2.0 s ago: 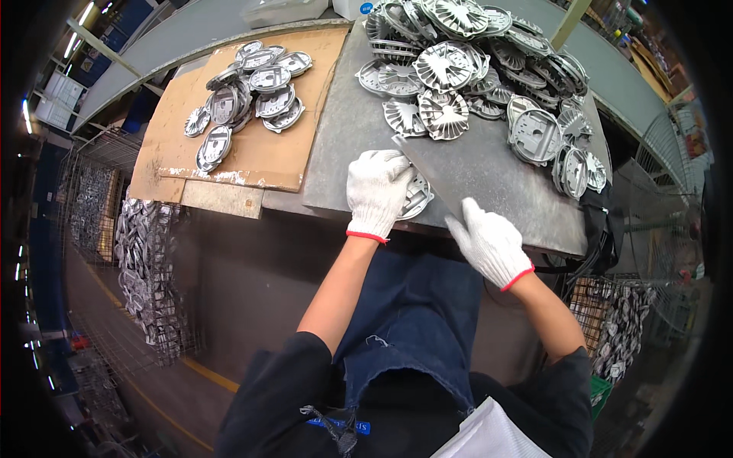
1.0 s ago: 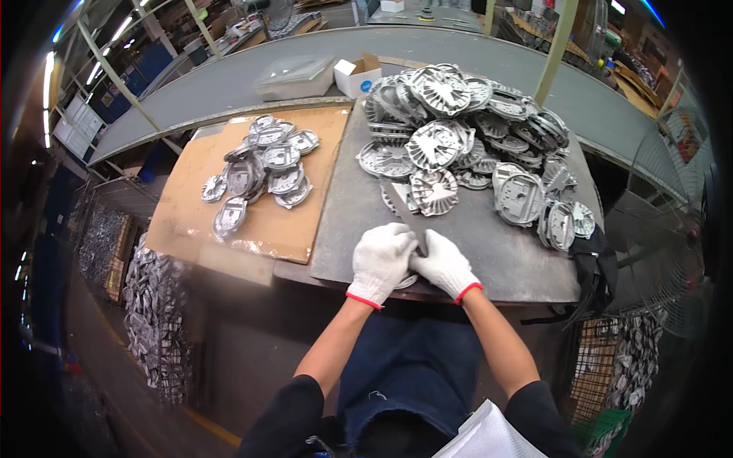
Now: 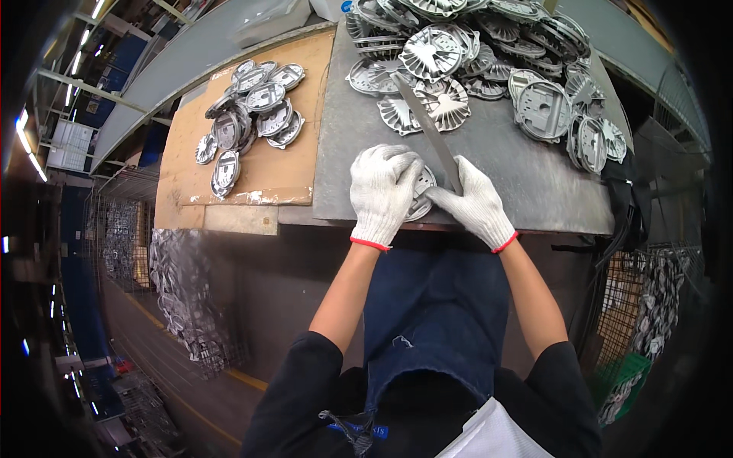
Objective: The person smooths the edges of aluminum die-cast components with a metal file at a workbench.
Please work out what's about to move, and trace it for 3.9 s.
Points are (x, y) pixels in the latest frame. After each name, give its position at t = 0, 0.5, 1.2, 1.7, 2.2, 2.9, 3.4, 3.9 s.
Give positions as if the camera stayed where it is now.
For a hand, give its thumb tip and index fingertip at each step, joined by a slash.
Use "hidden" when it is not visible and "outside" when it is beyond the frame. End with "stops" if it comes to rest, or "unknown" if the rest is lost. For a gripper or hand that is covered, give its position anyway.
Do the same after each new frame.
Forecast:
flat metal file: (431, 132) (465, 112) (443, 141) (408, 138) (410, 139) (435, 119) (433, 120) (444, 179)
left hand: (419, 165)/(413, 157) (429, 171)/(424, 162) (424, 174)/(419, 166) (426, 177)/(422, 174) (424, 169)/(422, 162) (418, 168)/(414, 161) (425, 177)/(421, 166) (429, 187)/(424, 176)
right hand: (426, 188)/(444, 176) (461, 195)/(478, 180) (458, 201)/(481, 189) (417, 191)/(439, 176) (417, 184)/(433, 172) (438, 165)/(441, 174) (436, 167)/(439, 174) (464, 224)/(484, 209)

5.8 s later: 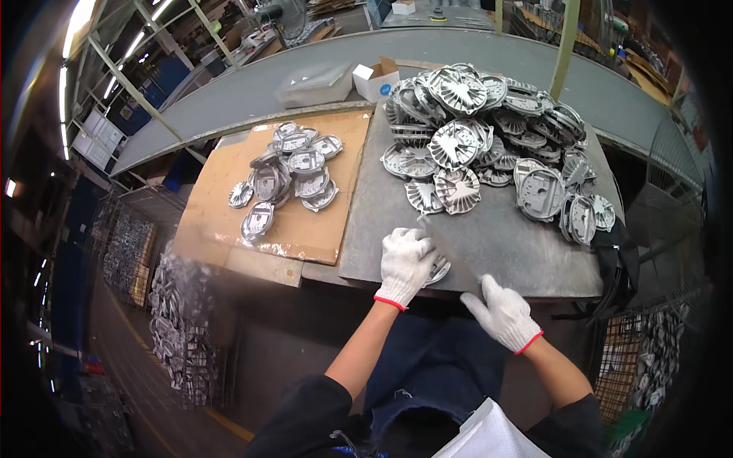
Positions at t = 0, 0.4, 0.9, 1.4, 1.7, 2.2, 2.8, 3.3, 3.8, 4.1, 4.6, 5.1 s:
flat metal file: (452, 254) (466, 223) (433, 212) (433, 213) (435, 209) (446, 209) (479, 184) (552, 146) (501, 156) (478, 199) (478, 208) (473, 210)
round aluminum casting: (426, 262) (428, 256) (415, 263) (413, 260) (413, 257) (368, 210) (298, 131) stops
round aluminum casting: (541, 194) (541, 194) (541, 194) (541, 194) (541, 194) (541, 194) (541, 194) (527, 208) (470, 218) (452, 219) (419, 244) (419, 247)
thin metal pin: hidden hidden hidden hidden hidden hidden hidden (369, 251) (480, 239) hidden hidden hidden
left hand: (436, 252)/(434, 243) (440, 246)/(438, 238) (440, 243)/(436, 239) (441, 229)/(439, 223) (422, 223)/(413, 223) (355, 203)/(356, 204) (327, 229)/(332, 231) (360, 243)/(359, 237) (473, 226)/(474, 227) (448, 247)/(446, 244) (401, 228)/(398, 219) (420, 216)/(412, 215)
right hand: (463, 303)/(480, 294) (476, 274)/(494, 267) (441, 256)/(462, 247) (430, 256)/(451, 250) (430, 258)/(453, 249) (440, 253)/(455, 242) (486, 230)/(501, 218) (546, 191)/(554, 178) (494, 210)/(496, 193) (478, 252)/(478, 241) (476, 258)/(481, 252) (474, 259)/(479, 252)

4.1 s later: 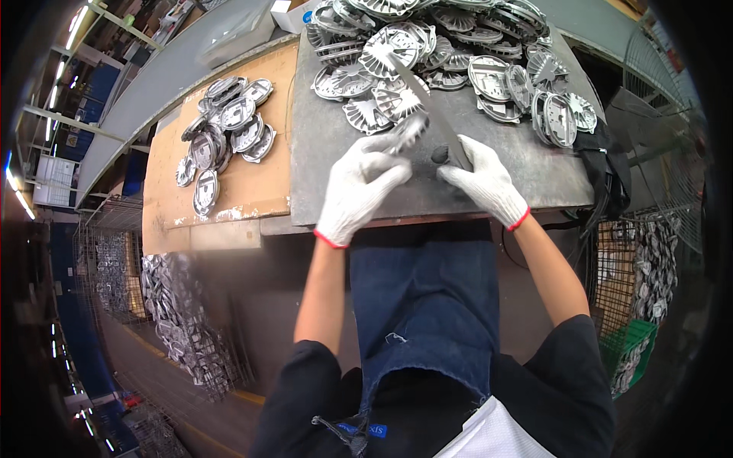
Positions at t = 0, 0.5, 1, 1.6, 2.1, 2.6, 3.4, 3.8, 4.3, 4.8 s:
flat metal file: (431, 109) (434, 120) (428, 123) (423, 113) (407, 124) (401, 134) (383, 144) (382, 137) (408, 162) (430, 115)
round aluminum casting: (403, 137) (372, 173) (374, 176) (376, 175) (376, 173) (379, 172) (387, 201) (385, 197) (393, 197) (385, 189)
left hand: (404, 170)/(402, 166) (346, 159)/(342, 151) (368, 141)/(359, 142) (374, 142)/(366, 140) (378, 149)/(372, 145) (380, 149)/(373, 145) (399, 177)/(394, 171) (396, 169)/(392, 164) (410, 136)/(401, 128) (385, 166)/(378, 161)
right hand: (443, 169)/(441, 156) (443, 176)/(447, 168) (440, 177)/(445, 169) (435, 164)/(447, 161) (431, 181)/(451, 170) (435, 180)/(454, 170) (392, 191)/(419, 179) (388, 188)/(403, 178) (400, 193)/(421, 183) (432, 170)/(440, 161)

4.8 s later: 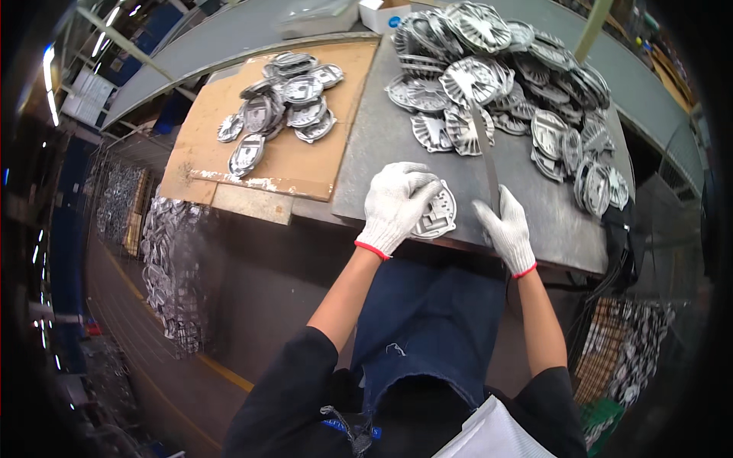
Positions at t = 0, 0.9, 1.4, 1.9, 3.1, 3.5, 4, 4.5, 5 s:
flat metal file: (487, 155) (471, 162) (504, 167) (455, 208) (442, 163) (443, 164) (476, 152) (478, 163) (470, 210)
left hand: (436, 188)/(430, 181) (448, 203)/(446, 194) (447, 203)/(446, 194) (449, 205)/(445, 197) (453, 198)/(453, 190) (453, 196)/(452, 189) (435, 188)/(432, 181) (451, 204)/(451, 197) (451, 206)/(450, 199)
right hand: (475, 205)/(482, 199) (475, 217)/(492, 213) (490, 241)/(510, 229) (474, 249)/(492, 241) (444, 207)/(459, 206) (438, 208)/(453, 207) (460, 209)/(476, 196) (468, 210)/(479, 203) (483, 253)/(503, 241)

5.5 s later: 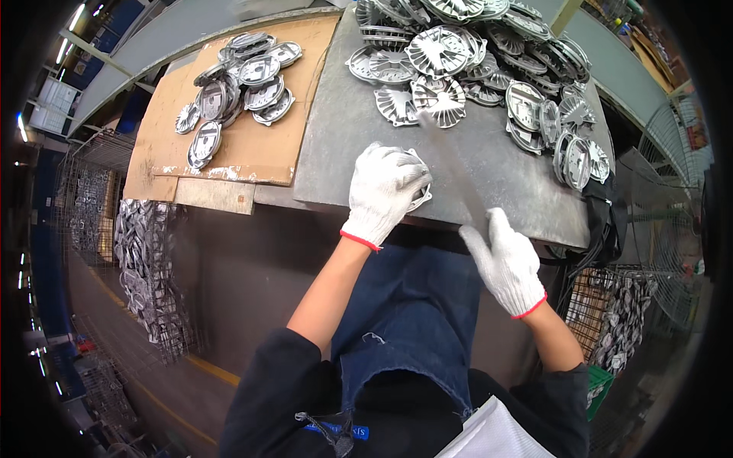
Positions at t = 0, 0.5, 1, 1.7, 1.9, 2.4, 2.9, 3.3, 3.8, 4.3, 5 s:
flat metal file: (456, 169) (438, 188) (409, 137) (403, 136) (425, 143) (420, 133) (424, 132) (426, 138) (466, 129) (473, 124) (474, 130)
round aluminum casting: (407, 182) (404, 185) (395, 189) (380, 179) (400, 188) (212, 83) (208, 72) stops
round aluminum casting: (439, 101) (439, 101) (439, 101) (439, 101) (439, 101) (439, 101) (439, 101) (439, 101) (441, 103) (390, 149) (407, 180)
left hand: (424, 181)/(421, 173) (423, 178)/(421, 171) (420, 179)/(415, 173) (388, 136)/(383, 133) (395, 172)/(392, 177) (189, 102)/(196, 99) (229, 136)/(229, 138) (210, 151)/(211, 149) (427, 92)/(427, 92) (407, 158)/(399, 158) (409, 151)/(405, 147)
right hand: (462, 233)/(485, 224) (456, 236)/(478, 228) (412, 188)/(433, 180) (406, 184)/(427, 179) (416, 186)/(434, 173) (419, 187)/(433, 178) (422, 185)/(435, 178) (424, 188)/(442, 172) (438, 182)/(445, 183) (446, 177)/(453, 181) (445, 178)/(453, 183)

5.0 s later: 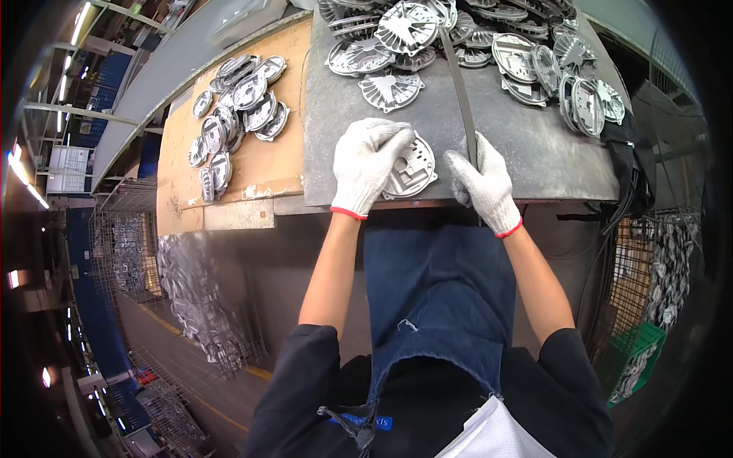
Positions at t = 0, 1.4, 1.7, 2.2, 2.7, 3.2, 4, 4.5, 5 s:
flat metal file: (463, 96) (436, 151) (441, 153) (407, 112) (411, 114) (416, 113) (430, 152) (444, 123) (406, 109)
left hand: (402, 134)/(400, 131) (418, 147)/(412, 136) (418, 147)/(412, 139) (412, 142)/(406, 133) (410, 124)/(406, 115) (413, 147)/(409, 136) (421, 156)/(417, 144) stops
right hand: (445, 154)/(456, 157) (472, 193)/(489, 173) (473, 192)/(490, 180) (413, 160)/(431, 150) (416, 168)/(434, 156) (415, 170)/(434, 159) (464, 199)/(485, 181) (462, 187)/(486, 174) (415, 164)/(440, 154)

